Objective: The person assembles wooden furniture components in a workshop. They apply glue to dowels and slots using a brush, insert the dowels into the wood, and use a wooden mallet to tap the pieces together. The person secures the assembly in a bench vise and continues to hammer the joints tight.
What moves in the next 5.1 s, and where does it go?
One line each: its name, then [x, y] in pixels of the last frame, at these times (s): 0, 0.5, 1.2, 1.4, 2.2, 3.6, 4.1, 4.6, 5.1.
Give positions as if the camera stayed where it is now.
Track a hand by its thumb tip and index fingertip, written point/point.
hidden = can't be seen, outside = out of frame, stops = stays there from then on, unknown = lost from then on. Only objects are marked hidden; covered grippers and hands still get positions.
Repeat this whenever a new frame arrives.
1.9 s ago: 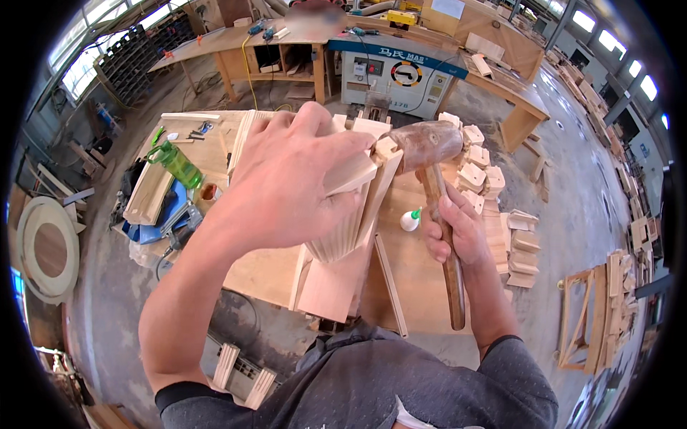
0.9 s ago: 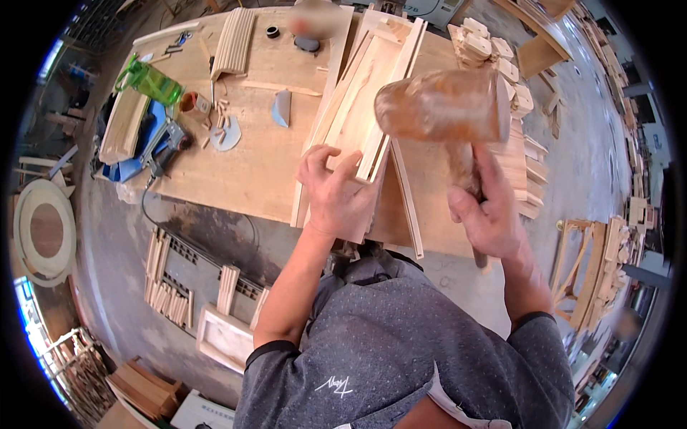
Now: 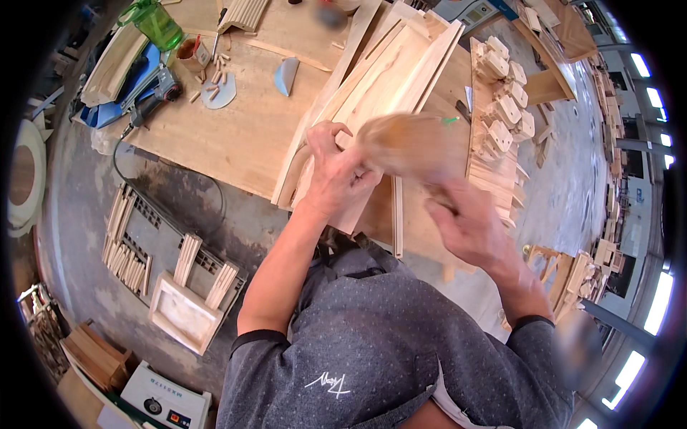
wooden mallet: [423, 161] [424, 160] [420, 150] [458, 163] [487, 158] [428, 178] [472, 190] [529, 107] [468, 76]
fluted wooden corner assembly: [378, 94] [380, 92] [372, 90] [370, 90] [371, 90] [408, 87] [369, 128] [371, 144] [370, 149]
left hand: [368, 173]/[372, 154] [370, 171]/[371, 152] [372, 166]/[371, 152] [370, 169]/[370, 154] [367, 170]/[370, 154] [407, 73]/[423, 89] [353, 99]/[354, 84] [358, 122]/[354, 100] [367, 120]/[361, 97]
right hand: [435, 208]/[433, 162] [441, 202]/[443, 158] [437, 198]/[437, 157] [443, 205]/[440, 162] [446, 205]/[445, 156] [422, 202]/[423, 184] [459, 207]/[456, 195] [517, 150]/[517, 124] [490, 117]/[487, 89]

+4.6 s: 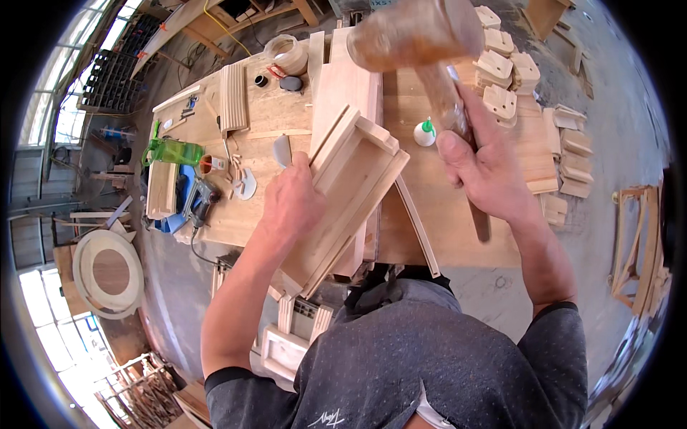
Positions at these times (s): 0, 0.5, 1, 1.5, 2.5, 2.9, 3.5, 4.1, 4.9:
wooden mallet: [435, 77] [358, 98] [356, 96] [371, 90] [356, 93] [353, 88] [386, 100] [397, 107] [361, 79]
fluted wooden corner assembly: [335, 198] [336, 203] [340, 205] [341, 201] [343, 197] [343, 193] [342, 198] [342, 185] [306, 173]
left hand: [315, 187]/[302, 173] [324, 180]/[306, 167] [326, 176]/[310, 165] [343, 151]/[326, 143] [340, 153]/[324, 147] [341, 155]/[326, 149] [341, 154]/[319, 146] [335, 157]/[310, 153] [304, 144]/[298, 138]
right hand: [441, 144]/[442, 105] [402, 122]/[394, 89] [391, 120]/[380, 85] [404, 119]/[404, 88] [392, 118]/[386, 84] [393, 117]/[389, 90] [379, 137]/[392, 128] [379, 146]/[395, 137] [353, 132]/[368, 116]

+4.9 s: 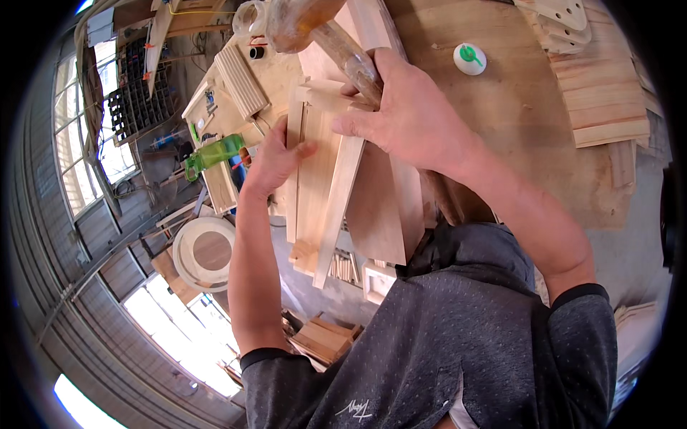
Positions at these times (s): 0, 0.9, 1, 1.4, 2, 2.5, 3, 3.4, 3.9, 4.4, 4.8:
wooden mallet: [327, 38] [342, 41] [342, 39] [367, 34] [367, 23] [279, 84] [274, 90] [269, 88] [262, 86] [201, 54] [194, 42]
fluted wooden corner assembly: [320, 177] [321, 176] [322, 175] [330, 178] [363, 182] [372, 178] [373, 180] [373, 179] [373, 184] [375, 182] [380, 182]
left hand: [313, 131]/[307, 119] [312, 146]/[310, 120] [310, 145]/[307, 121] [314, 137]/[299, 127] [337, 139]/[312, 139] [338, 133]/[320, 132] [340, 133]/[320, 134] [340, 132]/[324, 134] [332, 141]/[325, 136] [336, 139]/[326, 135] [341, 138]/[330, 136]
right hand: [347, 122]/[367, 80] [340, 118]/[368, 86] [338, 117]/[366, 85] [369, 113]/[388, 75] [421, 97]/[411, 44] [360, 112]/[313, 49] [348, 114]/[314, 54] [331, 110]/[298, 52] [330, 99]/[292, 41] [297, 105]/[256, 37] [280, 92]/[246, 31]

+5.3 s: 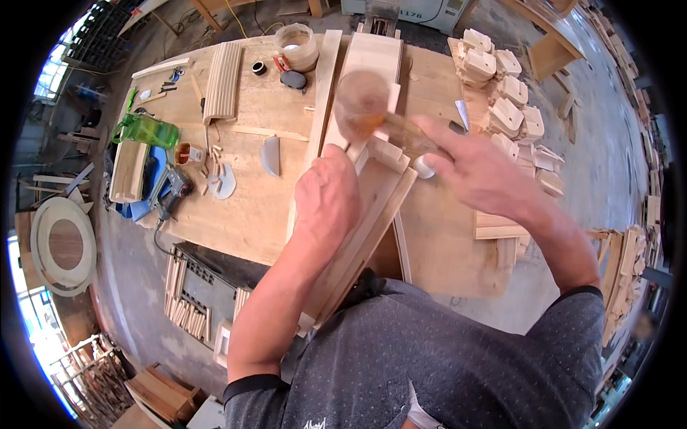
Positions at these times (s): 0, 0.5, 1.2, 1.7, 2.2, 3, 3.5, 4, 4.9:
wooden mallet: [383, 119] [421, 85] [375, 111] [371, 99] [435, 96] [488, 203] [484, 239] [478, 255] [443, 270]
fluted wooden corner assembly: [360, 223] [358, 221] [356, 219] [354, 215] [353, 219] [290, 255] [265, 265] [265, 298] [178, 378]
left hand: [345, 177]/[332, 171] [344, 180]/[332, 172] [342, 182]/[325, 173] [341, 183]/[324, 173] [341, 181]/[322, 172] [227, 225]/[207, 178] [208, 230]/[190, 182] [183, 242]/[183, 204] [155, 347]/[171, 344]
right hand: [432, 150]/[422, 110] [464, 140]/[456, 101] [429, 147]/[412, 111] [432, 142]/[416, 101] [461, 148]/[454, 120] [469, 258]/[475, 233] [464, 287]/[472, 254] [458, 301]/[467, 272] [431, 315]/[440, 282]

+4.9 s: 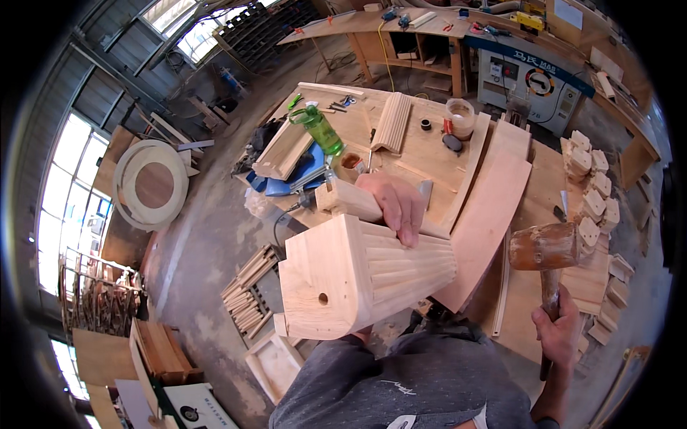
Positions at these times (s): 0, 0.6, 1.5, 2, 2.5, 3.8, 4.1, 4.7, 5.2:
wooden mallet: [550, 277] [528, 269] [567, 276] [554, 177] [533, 157] [524, 154] [526, 154] [561, 118] [573, 111]
fluted wooden corner assembly: [360, 268] [383, 252] [464, 257] [470, 254] [487, 237] [490, 237] [489, 238] [493, 234] [494, 233]
left hand: [372, 225]/[392, 228] [399, 200]/[406, 196] [485, 204]/[470, 196] [474, 218]/[467, 206] [489, 197]/[482, 189] [488, 200]/[482, 194] [513, 177]/[496, 186] [516, 186]/[502, 190] [516, 185]/[504, 191]
right hand: [535, 314]/[545, 289] [524, 311]/[536, 284] [559, 308]/[562, 292] [565, 222]/[565, 207] [549, 190]/[549, 172] [550, 189]/[545, 167] [552, 186]/[546, 162] [572, 174]/[571, 145] [573, 170]/[570, 144]

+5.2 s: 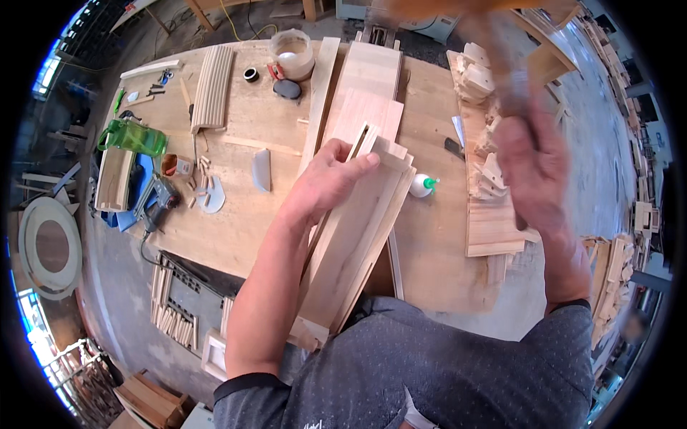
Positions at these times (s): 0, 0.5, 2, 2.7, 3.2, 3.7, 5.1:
wooden mallet: [488, 38] [463, 51] [462, 203] [504, 254] [492, 266] [488, 268] [454, 269]
fluted wooden corner assembly: [352, 234] [351, 232] [327, 215] [332, 196] [305, 215] [304, 214] [295, 215]
left hand: [375, 159]/[360, 160] [375, 157]/[360, 162] [307, 174]/[302, 148] [310, 218]/[281, 201] [289, 231]/[260, 205] [302, 199]/[273, 187] [304, 182]/[280, 185]
right hand: [481, 142]/[477, 93] [466, 147]/[457, 95] [456, 254]/[457, 231] [479, 296]/[480, 277] [467, 309]/[469, 287] [468, 304]/[471, 282] [439, 314]/[443, 291]

